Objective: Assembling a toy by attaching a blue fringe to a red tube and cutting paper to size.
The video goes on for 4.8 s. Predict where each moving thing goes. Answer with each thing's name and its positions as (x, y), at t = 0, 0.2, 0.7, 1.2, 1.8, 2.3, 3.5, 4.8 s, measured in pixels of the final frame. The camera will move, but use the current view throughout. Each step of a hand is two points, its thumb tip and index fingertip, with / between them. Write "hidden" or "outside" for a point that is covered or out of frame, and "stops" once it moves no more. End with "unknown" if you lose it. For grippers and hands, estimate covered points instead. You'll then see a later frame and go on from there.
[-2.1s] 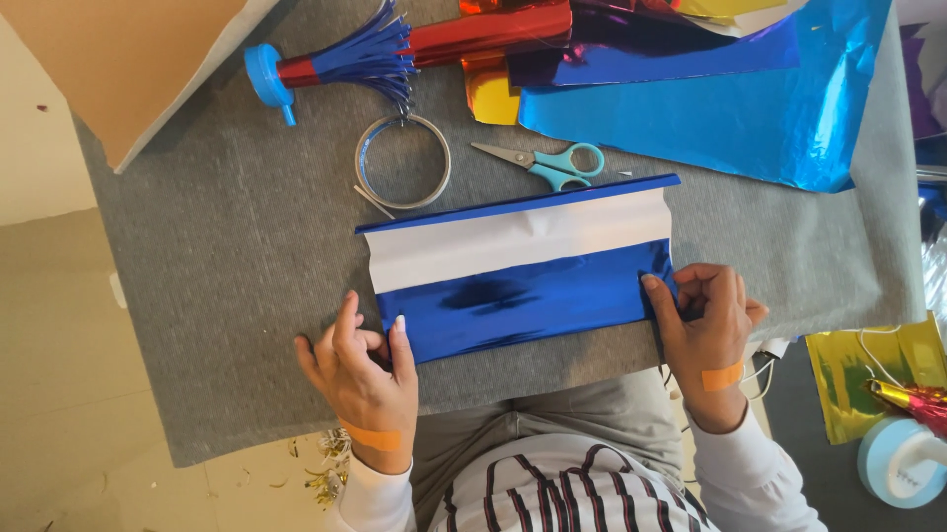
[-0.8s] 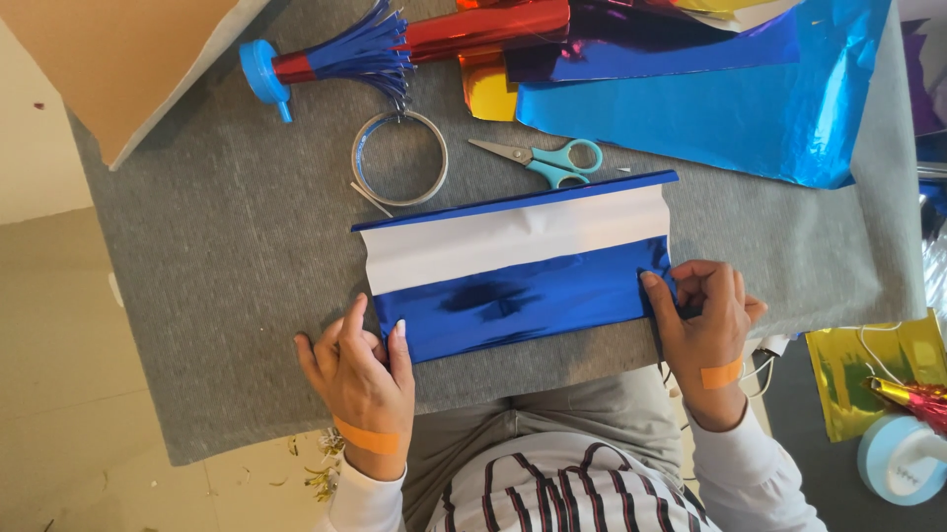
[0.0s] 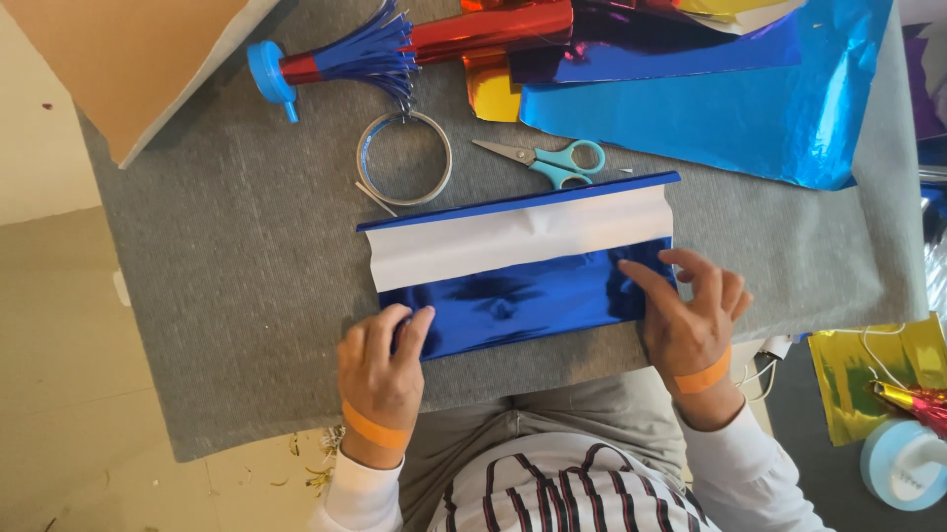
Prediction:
blue foil sheet with white backing: (522, 266) (523, 267) (524, 265) (525, 263) (524, 263) (523, 266) (526, 226) (562, 104)
left hand: (400, 320)/(424, 310) (421, 331)/(442, 307) (500, 370)/(471, 311) (508, 378)/(496, 319) (504, 374)/(493, 319) (447, 372)/(430, 316) (400, 209)/(377, 171) (476, 145)/(467, 94)
right hand: (658, 276)/(631, 265) (667, 281)/(617, 271) (661, 279)/(616, 270) (540, 361)/(518, 326) (541, 395)/(576, 306) (593, 376)/(641, 302) (646, 245)/(657, 174) (692, 99)/(738, 38)

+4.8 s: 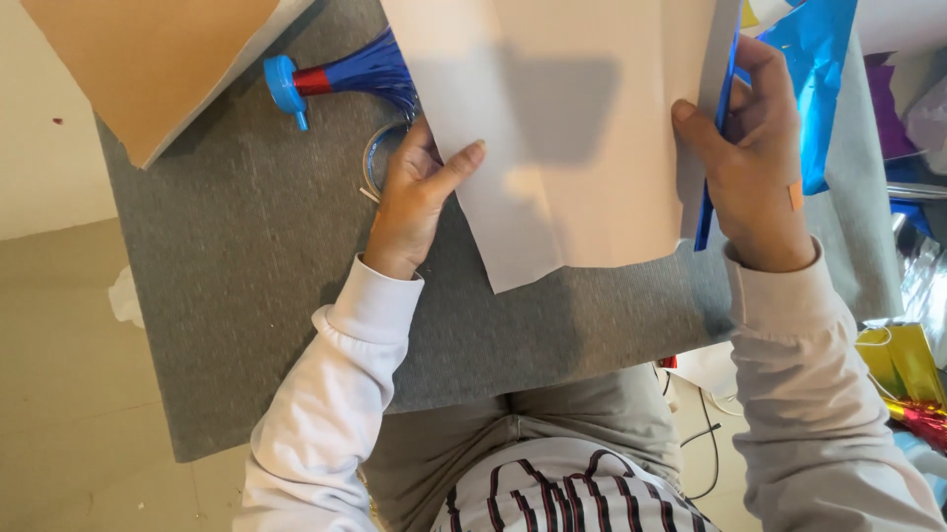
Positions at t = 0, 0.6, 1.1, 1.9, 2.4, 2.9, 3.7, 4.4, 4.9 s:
blue foil sheet with white backing: (559, 111) (427, 84) (430, 87) (447, 37) (420, 6) (334, 7) (375, 32) (363, 26) (368, 28)
small teal-handled scissors: (543, 162) (543, 162) (586, 225) (529, 111) (521, 177) (477, 221) (489, 218) stops
left hand: (480, 148)/(471, 102) (369, 96)/(356, 52) (411, 109)/(387, 84) (436, 58)/(424, 43) (413, 67)/(419, 61) (291, 38)/(300, 14) (335, 65)/(341, 39) (331, 60)/(338, 31) (329, 74)/(332, 45)
right hand: (677, 105)/(716, 51) (611, 170)/(613, 158) (605, 244)/(594, 199) (509, 140)/(542, 90) (502, 225)/(497, 179) (479, 262)/(463, 242) (493, 270)/(472, 236) (490, 261)/(469, 234) (489, 260)/(472, 238)

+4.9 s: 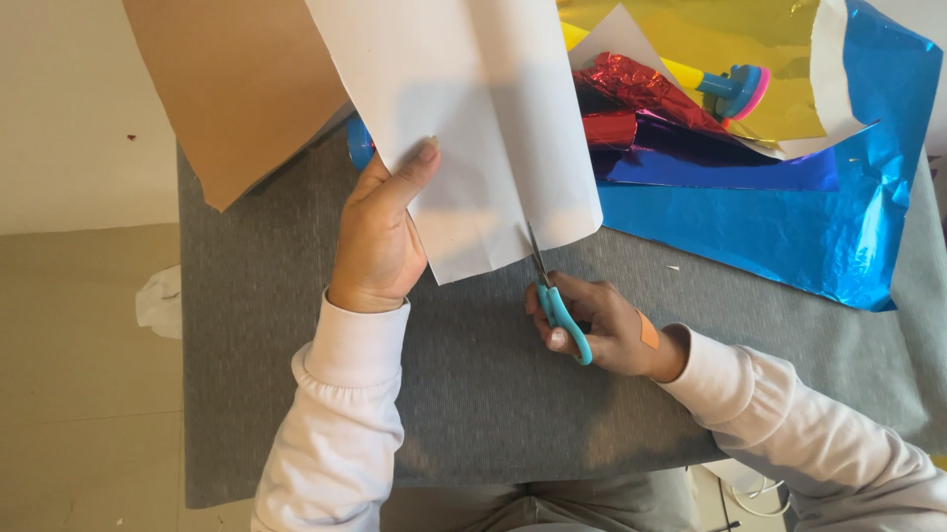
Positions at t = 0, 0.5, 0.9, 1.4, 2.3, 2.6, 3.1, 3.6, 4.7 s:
blue foil sheet with white backing: (462, 111) (461, 112) (454, 110) (471, 105) (478, 115) (476, 114) (485, 113) (492, 117) (505, 118)
small teal-handled scissors: (549, 291) (547, 288) (546, 285) (553, 282) (555, 281) (554, 277) (558, 278) (560, 275) (565, 271)
left hand: (418, 148)/(425, 121) (416, 145)/(424, 120) (414, 145)/(423, 116) (434, 149)/(442, 124) (434, 152)/(441, 127) (430, 155)/(436, 128) (439, 160)/(449, 138) (437, 166)/(446, 148) (463, 168)/(475, 139)
right hand: (543, 341)/(525, 312) (542, 337)/(528, 310) (544, 331)/(537, 309) (543, 335)/(532, 305) (545, 332)/(534, 304) (544, 328)/(537, 304) (544, 330)/(535, 300) (548, 327)/(538, 297) (551, 321)/(545, 295)

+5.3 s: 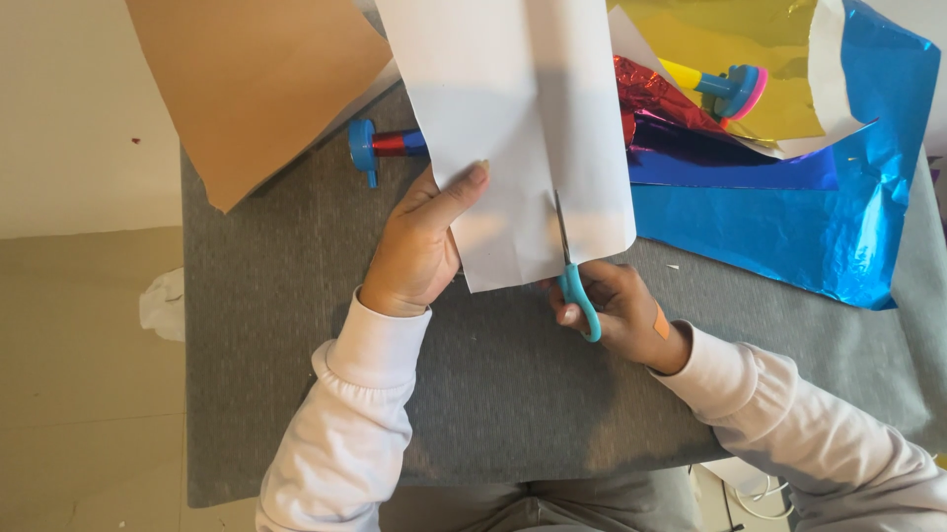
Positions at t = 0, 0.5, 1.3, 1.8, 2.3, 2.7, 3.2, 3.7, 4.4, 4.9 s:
blue foil sheet with white backing: (512, 121) (510, 121) (526, 127) (524, 128) (535, 130) (540, 132) (540, 131) (547, 132) (549, 132) (510, 141)
small teal-handled scissors: (570, 266) (568, 264) (577, 257) (577, 255) (581, 252) (583, 250) (583, 248) (588, 245) (588, 247) (569, 265)
left hand: (470, 167)/(482, 136) (471, 167)/(484, 136) (492, 171)/(508, 137) (492, 171)/(509, 141) (500, 177)/(518, 149) (506, 179)/(524, 156) (504, 178)/(523, 154) (510, 182)/(532, 165) (513, 185)/(532, 166) (484, 157)/(500, 156)
right hand: (553, 314)/(552, 298) (552, 312)/(552, 295) (557, 305)/(558, 284) (561, 302)/(560, 277) (565, 298)/(557, 272) (571, 297)/(562, 274) (572, 296)/(565, 269) (574, 293)/(565, 267) (574, 295)/(572, 271) (560, 318)/(562, 280)

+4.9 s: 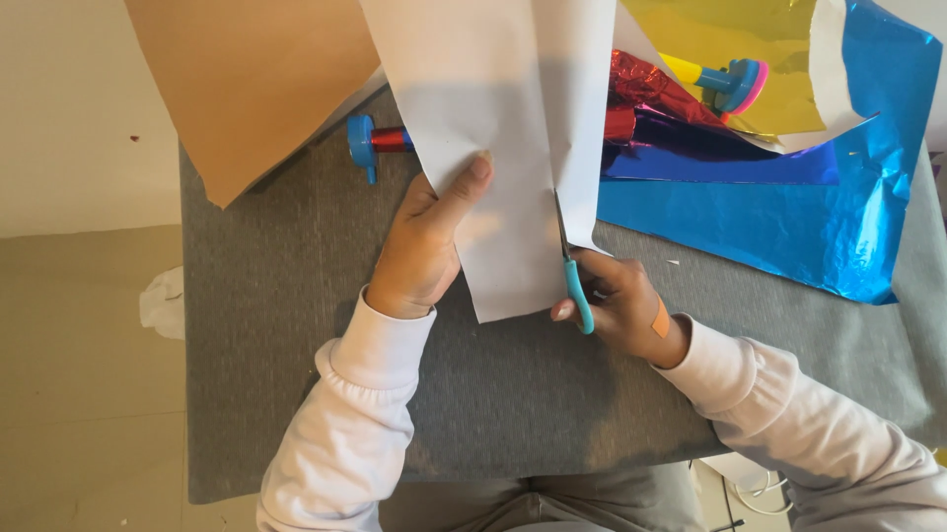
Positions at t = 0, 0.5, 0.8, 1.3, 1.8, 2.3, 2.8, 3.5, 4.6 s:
blue foil sheet with white backing: (511, 136) (522, 137) (523, 136) (522, 133) (541, 135) (538, 135) (517, 138) (534, 145) (556, 142)
left hand: (484, 152)/(500, 151) (496, 158)/(517, 150) (499, 161)/(517, 148) (497, 159)/(515, 150) (511, 168)/(530, 166) (512, 166)/(534, 170) (509, 177)/(520, 160) (507, 173)/(522, 145) (520, 180)/(539, 153)

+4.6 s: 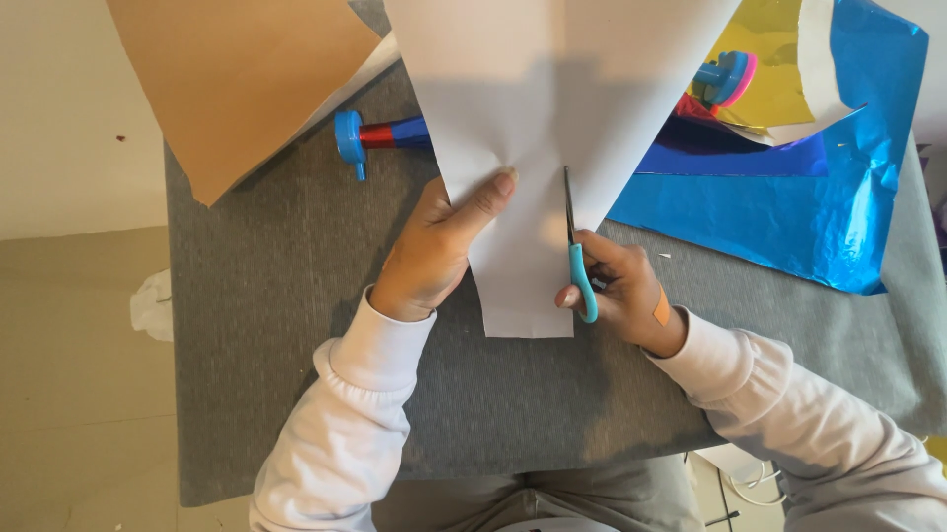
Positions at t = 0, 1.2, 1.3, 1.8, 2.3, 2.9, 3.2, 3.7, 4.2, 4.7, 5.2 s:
blue foil sheet with white backing: (545, 136) (536, 147) (542, 147) (542, 151) (540, 151) (534, 152) (537, 159) (567, 165) (564, 172) (566, 169) (577, 172)
small teal-handled scissors: (574, 245) (565, 257) (568, 256) (570, 252) (571, 249) (572, 257) (573, 259) (593, 265) stops
left hand: (509, 174)/(528, 147) (514, 181)/(507, 171) (522, 181)/(516, 169) (528, 182)/(525, 165) (523, 181)/(522, 172) (520, 181)/(507, 155) (528, 189)/(516, 161) (553, 218)/(535, 194) (556, 220)/(535, 207) stops
right hand: (564, 298)/(560, 261) (557, 312)/(557, 275) (560, 311)/(559, 274) (562, 304)/(565, 276) (561, 300)/(566, 275) (566, 314)/(567, 277) (569, 317)/(562, 273) (580, 326)/(574, 285) (584, 329)/(582, 290) stops

